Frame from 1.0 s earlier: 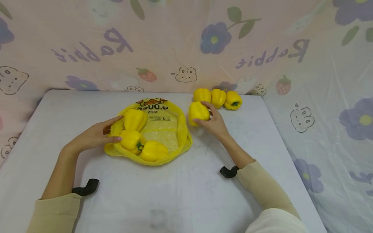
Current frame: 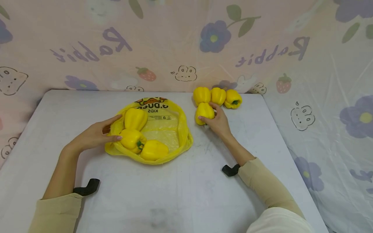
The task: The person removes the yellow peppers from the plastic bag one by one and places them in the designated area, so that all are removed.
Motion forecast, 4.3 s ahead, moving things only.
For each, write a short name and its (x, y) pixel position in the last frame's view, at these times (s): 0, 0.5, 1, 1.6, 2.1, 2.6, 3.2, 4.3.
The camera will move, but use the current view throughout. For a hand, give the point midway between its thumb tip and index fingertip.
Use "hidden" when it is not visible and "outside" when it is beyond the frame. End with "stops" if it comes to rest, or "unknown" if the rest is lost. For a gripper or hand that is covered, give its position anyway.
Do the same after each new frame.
yellow bell pepper: (154, 150) (154, 150) (154, 150) (154, 150) (154, 150) (154, 150) (154, 149) (160, 140)
right hand: (206, 109) (205, 108) (198, 111) (181, 121) (168, 132) (155, 142) (152, 149) (158, 139)

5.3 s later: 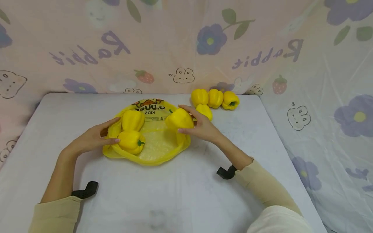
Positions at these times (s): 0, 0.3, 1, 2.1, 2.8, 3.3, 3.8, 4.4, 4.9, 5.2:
yellow bell pepper: (180, 120) (188, 117) (205, 109) (220, 108) (219, 113) stops
right hand: (179, 118) (188, 114) (206, 105) (224, 103) (222, 108) (221, 107) (224, 104) (216, 101) (206, 102) (196, 104)

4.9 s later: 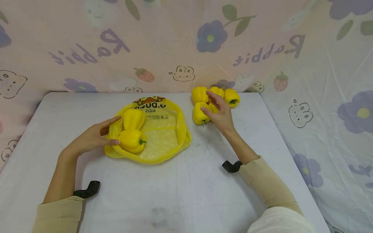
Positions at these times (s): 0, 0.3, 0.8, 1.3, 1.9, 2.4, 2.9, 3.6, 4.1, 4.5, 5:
yellow bell pepper: (134, 120) (134, 120) (134, 120) (134, 120) (134, 120) (134, 120) (135, 118) (137, 118) (147, 116) (155, 113) (168, 106)
right hand: (206, 100) (196, 102) (181, 107) (164, 112) (149, 117) (141, 117) (137, 117) (140, 117) (149, 115) (157, 112) (170, 105)

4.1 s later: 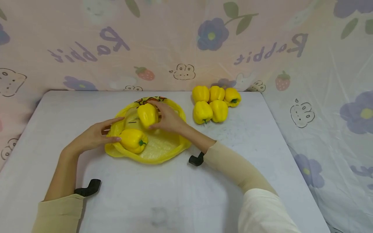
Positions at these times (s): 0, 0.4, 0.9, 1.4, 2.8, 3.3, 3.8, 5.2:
yellow bell pepper: (147, 115) (155, 112) (168, 105) (179, 101) (225, 101) (233, 105) (238, 108) (235, 112)
right hand: (149, 114) (157, 111) (171, 104) (182, 101) (229, 101) (238, 104) (244, 107) (240, 111)

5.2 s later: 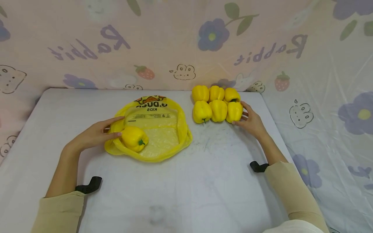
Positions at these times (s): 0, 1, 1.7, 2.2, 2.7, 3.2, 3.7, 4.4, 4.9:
right hand: (239, 111) (232, 106) (205, 112) (189, 116) (172, 123) (158, 129) (142, 130) (131, 136) (131, 137)

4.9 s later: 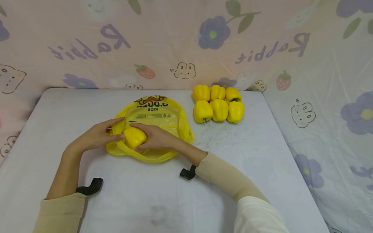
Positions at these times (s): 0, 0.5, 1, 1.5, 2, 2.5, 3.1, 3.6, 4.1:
yellow bell pepper: (135, 138) (141, 134) (157, 129) (174, 125) (189, 122) (205, 123) (216, 127) stops
right hand: (132, 137) (138, 135) (153, 129) (171, 124) (187, 121) (206, 123) (216, 126) stops

